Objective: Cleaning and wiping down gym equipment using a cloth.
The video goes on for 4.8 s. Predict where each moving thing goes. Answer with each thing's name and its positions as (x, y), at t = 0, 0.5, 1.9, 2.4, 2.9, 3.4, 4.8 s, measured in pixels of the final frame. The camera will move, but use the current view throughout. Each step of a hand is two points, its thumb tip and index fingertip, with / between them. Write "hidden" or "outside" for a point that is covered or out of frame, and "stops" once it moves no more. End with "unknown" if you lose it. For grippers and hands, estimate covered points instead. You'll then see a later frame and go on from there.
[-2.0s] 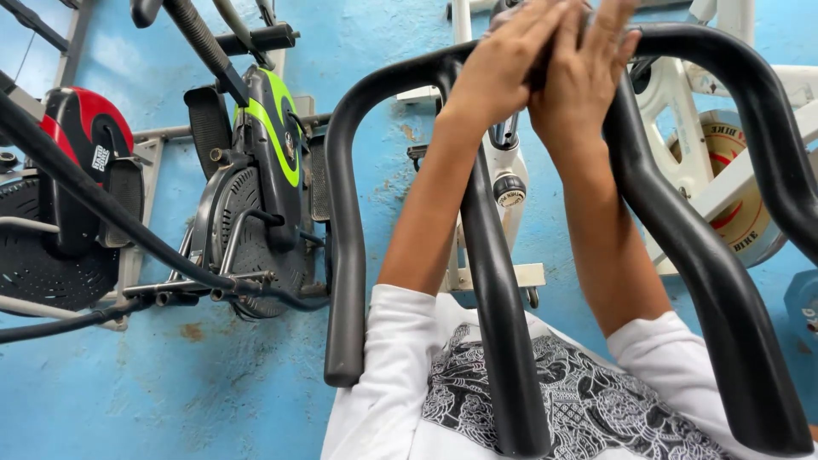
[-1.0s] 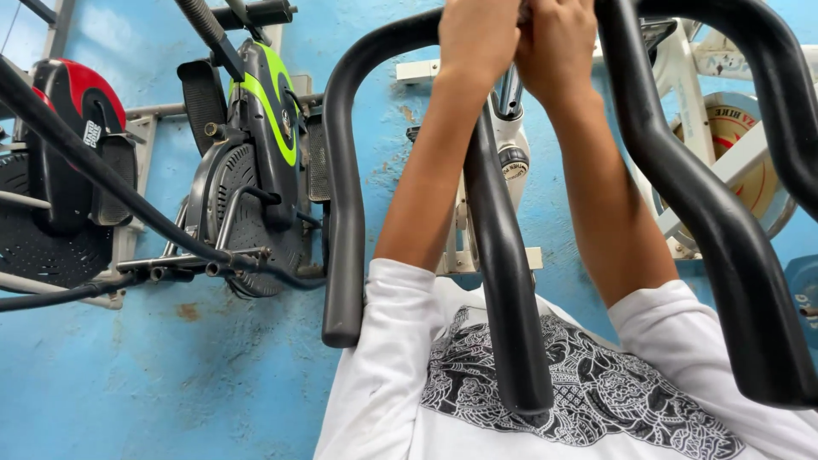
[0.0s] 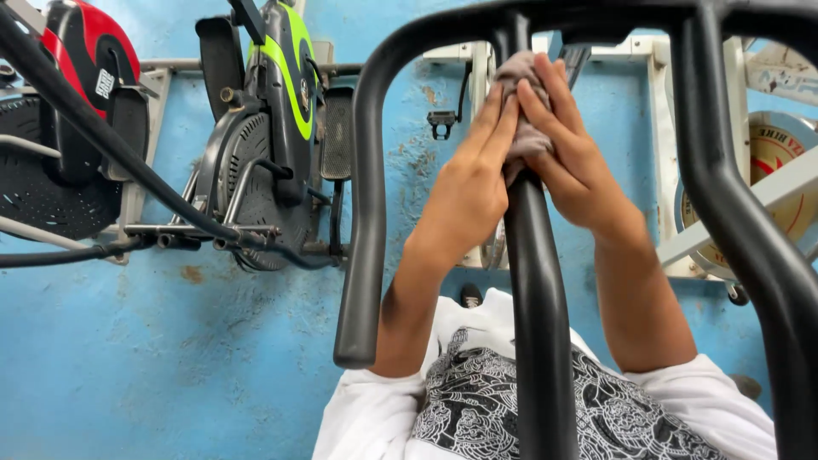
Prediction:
grey-brown cloth: (524, 112) (516, 41) (558, 414) outside (361, 279) (387, 133) (361, 313)
left hand: (497, 161)/(516, 92) (479, 81)/(505, 9) (518, 441)/(553, 423) outside (345, 288)/(351, 234) (412, 156)/(376, 91) (340, 332)/(340, 252)
right hand: (532, 137)/(523, 84) (514, 49)/(499, 7) outside/(579, 432) outside (336, 296)/(356, 228) (371, 155)/(412, 95) (364, 323)/(400, 254)

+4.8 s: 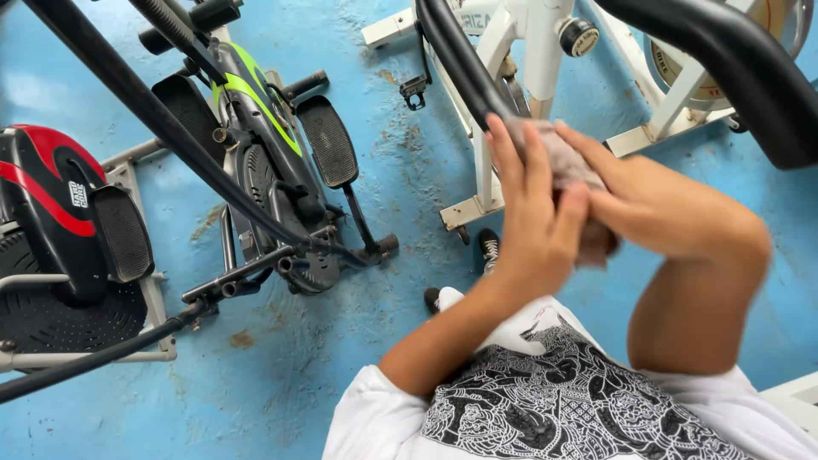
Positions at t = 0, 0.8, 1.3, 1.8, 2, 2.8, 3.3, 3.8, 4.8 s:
grey-brown cloth: (562, 172) (460, 30) (465, 42) (513, 190) (502, 101) outside outside outside (435, 47)
left hand: (571, 179)/(525, 120) outside outside (535, 107)/(505, 61) (520, 147)/(477, 91) (486, 51)/outside (466, 63)/outside (474, 58)/(411, 13) (461, 66)/(441, 42)
right hand: (569, 179)/(552, 121) outside/(441, 10) (444, 17)/(439, 64) (519, 116)/(500, 131) (508, 121)/(488, 75) outside outside outside (464, 37)/(415, 52)

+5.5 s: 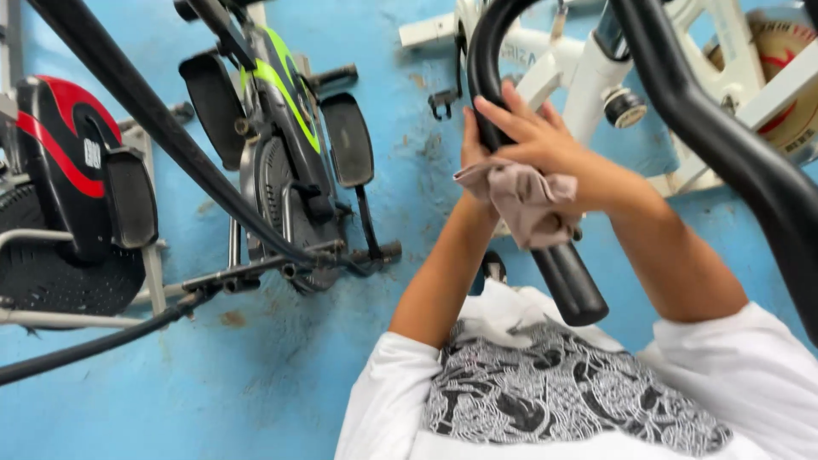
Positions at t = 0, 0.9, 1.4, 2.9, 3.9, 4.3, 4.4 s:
grey-brown cloth: (524, 198) (482, 115) (528, 215) (487, 134) (582, 331) (469, 438) (441, 452)
left hand: (471, 112)/(509, 94) (490, 134)/(518, 124) (482, 146)/(515, 144) (477, 152)/(500, 141) (540, 283)/(543, 235) (426, 390)/(459, 367) (396, 406)/(422, 370)
right hand: (503, 189)/(473, 170) (489, 111)/(451, 93) (519, 234)/(490, 207) (481, 136)/(455, 108) (554, 326)/(547, 297) (452, 450)/(421, 446) outside

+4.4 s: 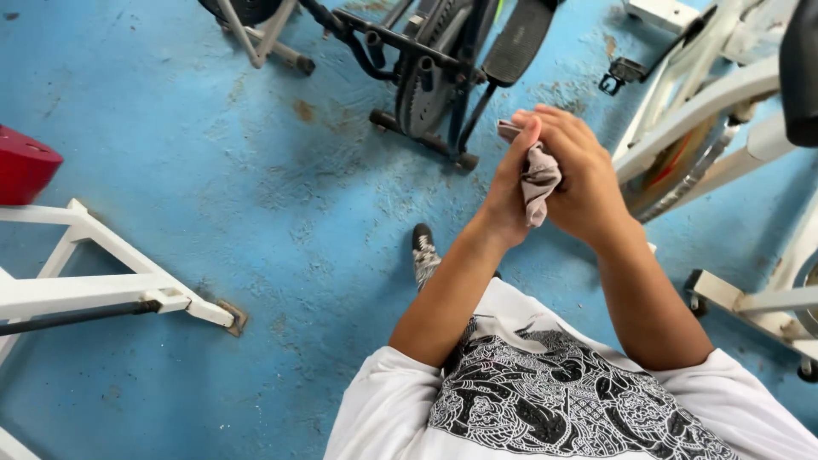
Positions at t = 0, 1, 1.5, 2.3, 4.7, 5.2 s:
grey-brown cloth: (537, 174) (201, 51) outside outside hidden outside
left hand: (532, 115)/(561, 120) (180, 1)/(227, 0) outside outside unknown
right hand: (515, 162)/(516, 120) (161, 44)/(141, 15) outside outside unknown

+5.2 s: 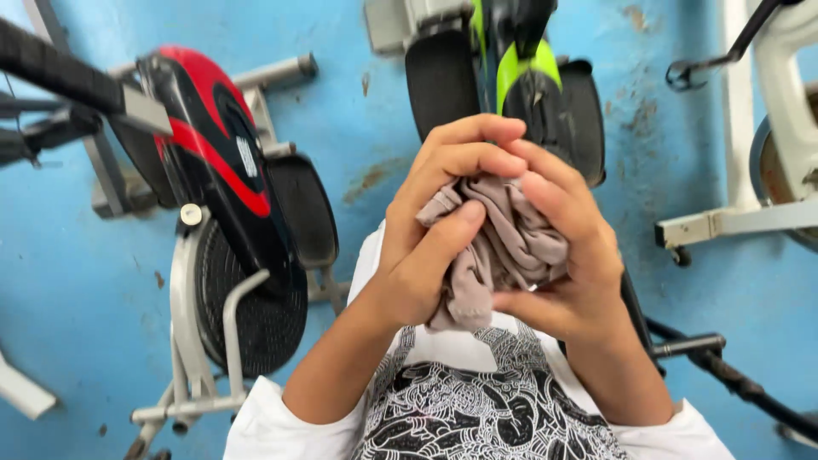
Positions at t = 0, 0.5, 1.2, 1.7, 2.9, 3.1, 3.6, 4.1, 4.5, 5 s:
grey-brown cloth: (492, 243) outside outside outside outside outside outside outside outside outside
left hand: (470, 203)/(511, 169) outside outside outside outside outside outside outside outside outside
right hand: (492, 297)/(529, 178) outside outside outside outside outside outside outside outside outside

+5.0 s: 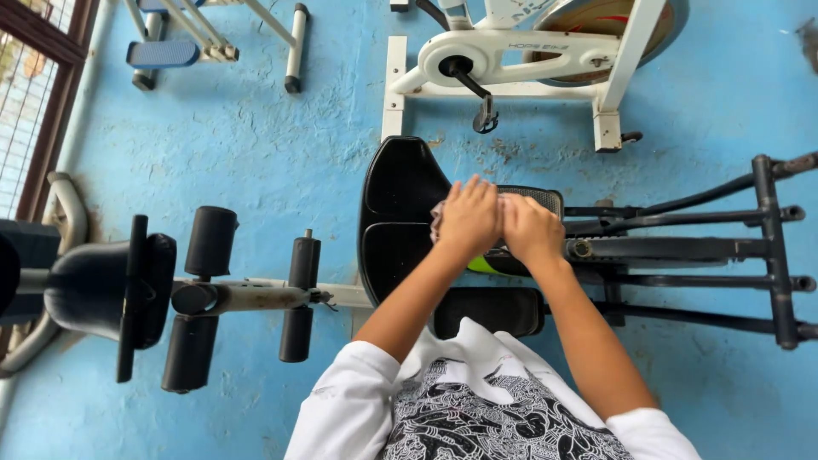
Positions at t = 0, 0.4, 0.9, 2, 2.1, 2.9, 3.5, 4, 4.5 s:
grey-brown cloth: (445, 217) (395, 191) (401, 168) (386, 246) (420, 227) (399, 237) (375, 176) (434, 181) (412, 243)
left hand: (500, 204)/(494, 186) (453, 176)/(451, 159) (345, 192)/(355, 186) (465, 228)/(452, 192) (500, 216)/(488, 181) (377, 235)/(355, 209) (372, 186)/(362, 164) (494, 186)/(482, 195) (401, 263)/(401, 225)
right hand: (502, 203)/(503, 202) (453, 175)/(449, 180) (343, 185)/(345, 183) (456, 243)/(457, 210) (488, 231)/(490, 199) (379, 246)/(360, 218) (374, 199)/(360, 168) (488, 203)/(489, 195) (406, 279)/(401, 235)

